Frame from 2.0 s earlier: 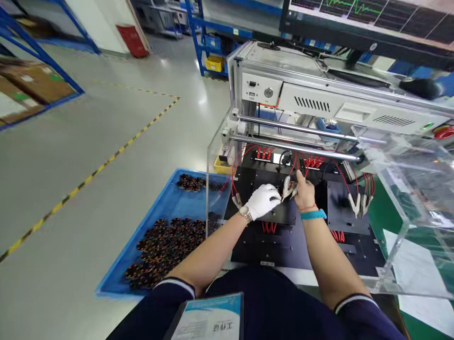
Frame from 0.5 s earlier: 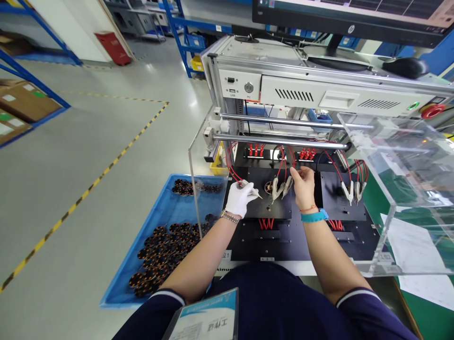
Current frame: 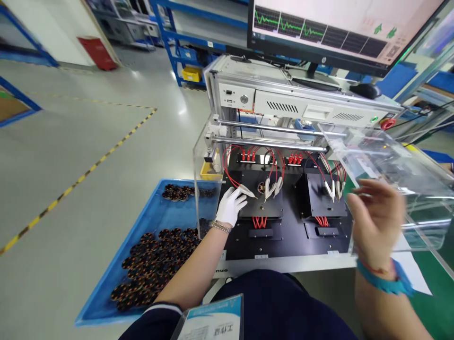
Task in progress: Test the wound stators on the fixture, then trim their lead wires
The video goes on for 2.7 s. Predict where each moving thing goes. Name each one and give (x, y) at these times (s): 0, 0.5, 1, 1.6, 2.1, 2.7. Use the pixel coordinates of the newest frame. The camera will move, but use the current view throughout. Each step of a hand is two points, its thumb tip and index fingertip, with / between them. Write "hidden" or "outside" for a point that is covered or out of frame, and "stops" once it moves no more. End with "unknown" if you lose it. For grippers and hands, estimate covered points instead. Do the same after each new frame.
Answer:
clear acrylic sliding cover: (390, 184) (364, 198) (296, 217) (252, 200) stops
bunch of white test clips on red leads: (340, 189) (340, 189) (340, 189) (342, 189) (331, 188) (330, 189)
left hand: (240, 192)/(236, 188) (283, 218)/(262, 200) (386, 268)/(339, 240) (367, 210)/(347, 191) (344, 181)/(327, 168) (340, 183)/(327, 168)
right hand: (350, 196)/(369, 181) (438, 207)/(427, 211) (365, 210)/(353, 223) (362, 180)/(356, 184) (344, 178)/(344, 180) (344, 181)/(343, 180)

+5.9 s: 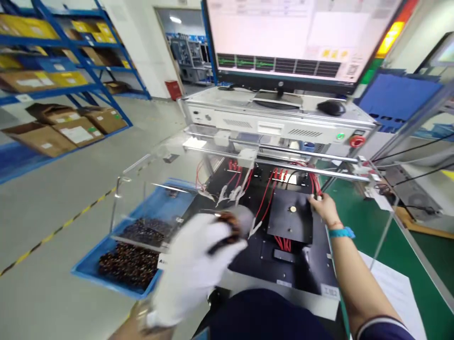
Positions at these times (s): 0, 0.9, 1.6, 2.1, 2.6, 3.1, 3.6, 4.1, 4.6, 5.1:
bunch of white test clips on red leads: (314, 200) (319, 198) (311, 204) (312, 203) (309, 204) (309, 204) (308, 203) (305, 203) (305, 210) (307, 211)
copper-wound stator: (233, 225) (297, 209) stops
left hand: (235, 240)/(231, 230) (292, 211)/(286, 201) (295, 214)/(293, 205) (301, 217)/(301, 216) (300, 216)/(300, 216) (300, 215)/(299, 216) (300, 215)/(299, 215) (299, 215)/(299, 215) (275, 216)/(276, 206) unknown
right hand: (309, 198)/(315, 196) (317, 189)/(317, 192) (306, 196)/(312, 197) (305, 198)/(313, 198) (305, 196)/(309, 198) (305, 195)/(311, 198) (306, 194)/(310, 200) (311, 192)/(310, 199) (312, 195)/(316, 201) (321, 194)/(327, 194)

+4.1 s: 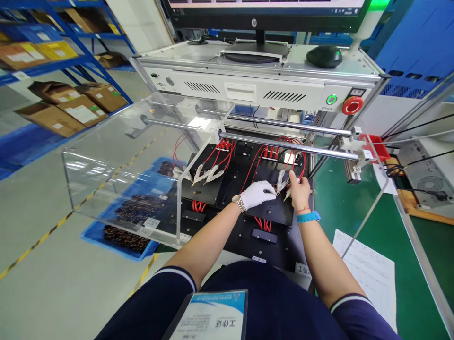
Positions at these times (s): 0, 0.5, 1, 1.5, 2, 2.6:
clear acrylic sliding cover: (131, 166) (131, 166) (131, 166) (131, 166) (131, 166) (135, 191)
left hand: (275, 197)/(275, 197) (252, 197)/(254, 187) unknown
right hand: (291, 172)/(293, 180) (294, 176)/(301, 182) (303, 175)/(313, 175) (303, 175)/(313, 174) (306, 174)/(315, 173) (316, 183)/(326, 183)

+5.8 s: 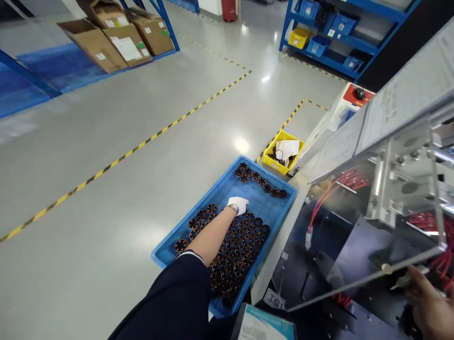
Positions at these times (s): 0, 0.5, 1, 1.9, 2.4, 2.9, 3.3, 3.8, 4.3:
bunch of white test clips on red leads: hidden hidden hidden (451, 290) (449, 287) (434, 292) (443, 290) (432, 282) (432, 287)
copper-wound stator: hidden (243, 182) (283, 224) (392, 274) (392, 274) (392, 274) (392, 274) (392, 274) (409, 288)
left hand: (250, 199)/(246, 197) (246, 186)/(245, 182) (289, 249)/(285, 236) (382, 282)/(392, 250) (388, 282)/(372, 253) (389, 283)/(375, 261) (417, 297)/(417, 307) (398, 296)/(399, 302) (406, 297)/(411, 292)

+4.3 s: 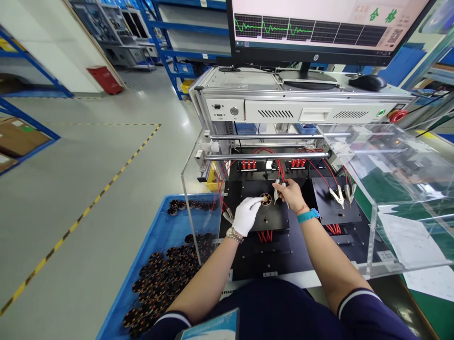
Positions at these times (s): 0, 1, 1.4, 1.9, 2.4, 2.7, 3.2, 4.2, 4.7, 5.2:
clear acrylic sliding cover: (403, 191) (403, 191) (403, 191) (403, 191) (403, 191) (403, 191) (403, 191) (403, 191) (403, 191) (350, 218)
white test clips on red leads: (228, 215) (228, 215) (228, 215) (228, 215) (228, 215) (228, 215) (234, 211) (245, 200) (249, 205) (249, 205)
left hand: (261, 203)/(263, 199) (270, 208)/(272, 209) (270, 207)/(272, 209) (270, 207)/(270, 207) (263, 208)/(264, 201) (253, 208)/(256, 210) unknown

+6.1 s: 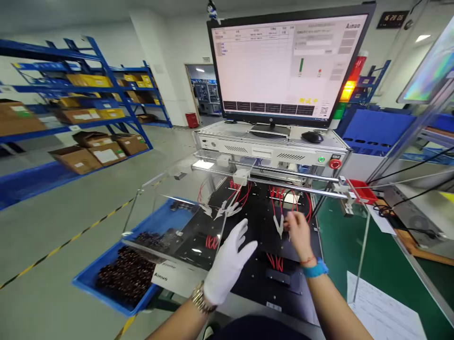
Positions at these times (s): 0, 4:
bunch of white test clips on red leads: (289, 223) (304, 224)
right hand: (287, 215)/(286, 217) (296, 213)/(300, 216)

